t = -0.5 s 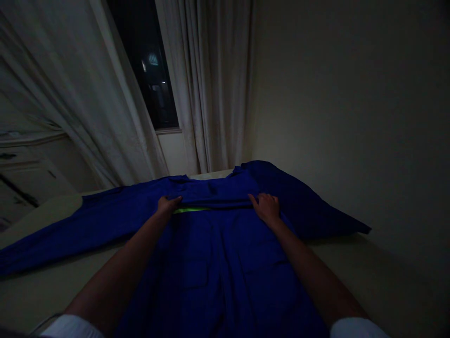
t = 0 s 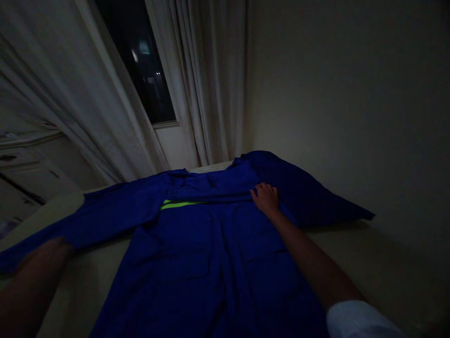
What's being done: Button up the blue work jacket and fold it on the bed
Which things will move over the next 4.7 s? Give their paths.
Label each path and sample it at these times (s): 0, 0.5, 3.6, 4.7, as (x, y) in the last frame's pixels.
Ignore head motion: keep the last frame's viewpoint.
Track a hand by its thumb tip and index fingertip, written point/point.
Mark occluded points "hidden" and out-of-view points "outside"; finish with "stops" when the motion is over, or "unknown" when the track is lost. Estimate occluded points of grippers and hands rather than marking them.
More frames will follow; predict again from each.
blue work jacket with green stripes: (214, 246) (215, 246) (230, 284) (305, 192)
right hand: (252, 190)/(254, 189) (252, 189)/(254, 189) (361, 310)/(350, 279) (248, 178)/(248, 173)

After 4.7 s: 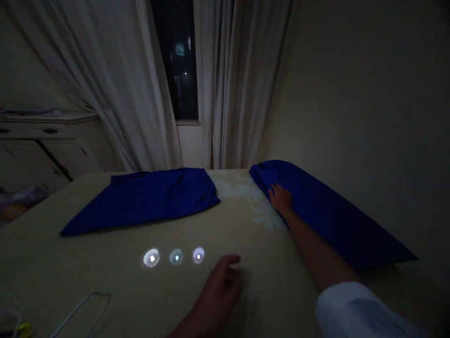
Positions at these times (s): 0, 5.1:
blue work jacket with green stripes: (323, 214) (312, 195)
blue work jacket with green stripes: (148, 199) (250, 279)
right hand: (267, 189)/(267, 184) outside

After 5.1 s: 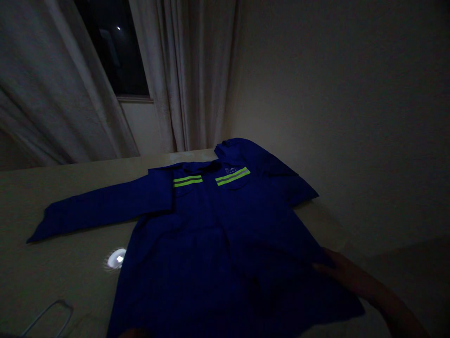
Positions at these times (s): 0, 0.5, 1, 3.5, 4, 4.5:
blue work jacket with green stripes: (221, 239) (216, 245) (216, 245) (215, 236) (226, 231) (218, 227)
right hand: (313, 258)/(309, 253) (223, 232)/(224, 215) (212, 214)/(211, 213) (293, 180)/(301, 181) (290, 181)/(291, 179) (282, 166)/(285, 169)

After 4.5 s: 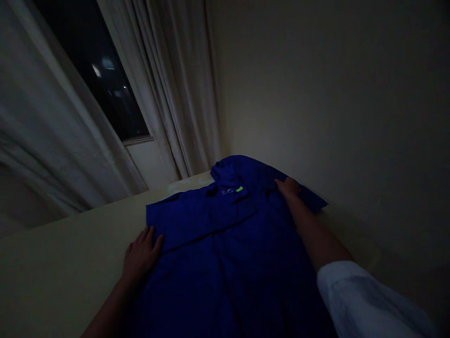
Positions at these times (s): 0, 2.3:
blue work jacket with green stripes: (221, 258) (192, 278)
left hand: (161, 236)/(153, 227) (90, 309)/(99, 279)
right hand: (278, 177)/(284, 179) (296, 194)/(296, 180)

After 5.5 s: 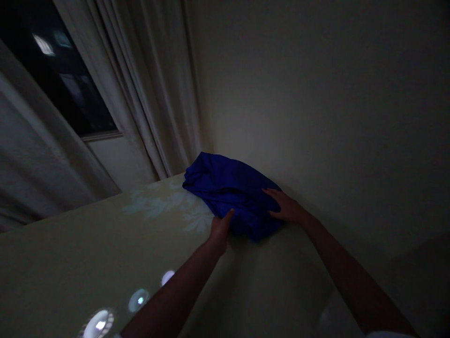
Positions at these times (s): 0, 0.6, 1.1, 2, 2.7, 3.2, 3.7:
blue work jacket with green stripes: (211, 171) (225, 183) (176, 258) (28, 291) outside stops
blue work jacket with green stripes: (239, 199) (240, 191) (163, 266) (28, 267) outside outside (168, 256)
folded blue work garment: hidden (280, 203) (235, 209) (152, 224) hidden hidden hidden
left hand: (233, 209)/(229, 208) (242, 202)/(233, 204) (121, 250)/(116, 239) outside outside/(89, 323) outside unknown
right hand: (268, 209)/(262, 190) (257, 247)/(257, 217) (279, 237)/(276, 221) (97, 253)/(126, 220) (77, 222)/(66, 201) (86, 204)/(86, 198) (245, 261)/(237, 244)

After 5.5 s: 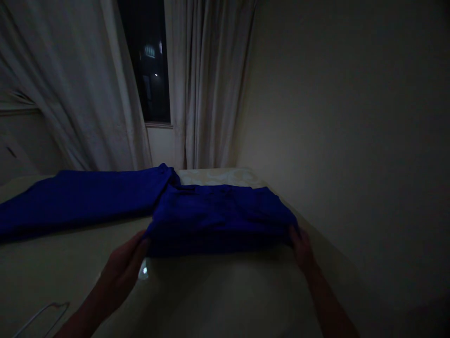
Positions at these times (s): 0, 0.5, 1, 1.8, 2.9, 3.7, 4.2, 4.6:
blue work jacket with green stripes: (218, 221) (219, 256) (214, 261) (219, 254) (208, 237) (205, 242) stops
left hand: (150, 241)/(154, 233) (166, 305)/(177, 271) outside/(229, 322) (195, 206)/(189, 203) (167, 201)/(161, 189) (158, 199)/(155, 192) stops
right hand: (288, 226)/(279, 218) (262, 221)/(260, 220) (192, 223)/(191, 224) (206, 233)/(208, 217) (264, 186)/(257, 186) (269, 205)/(272, 203) stops

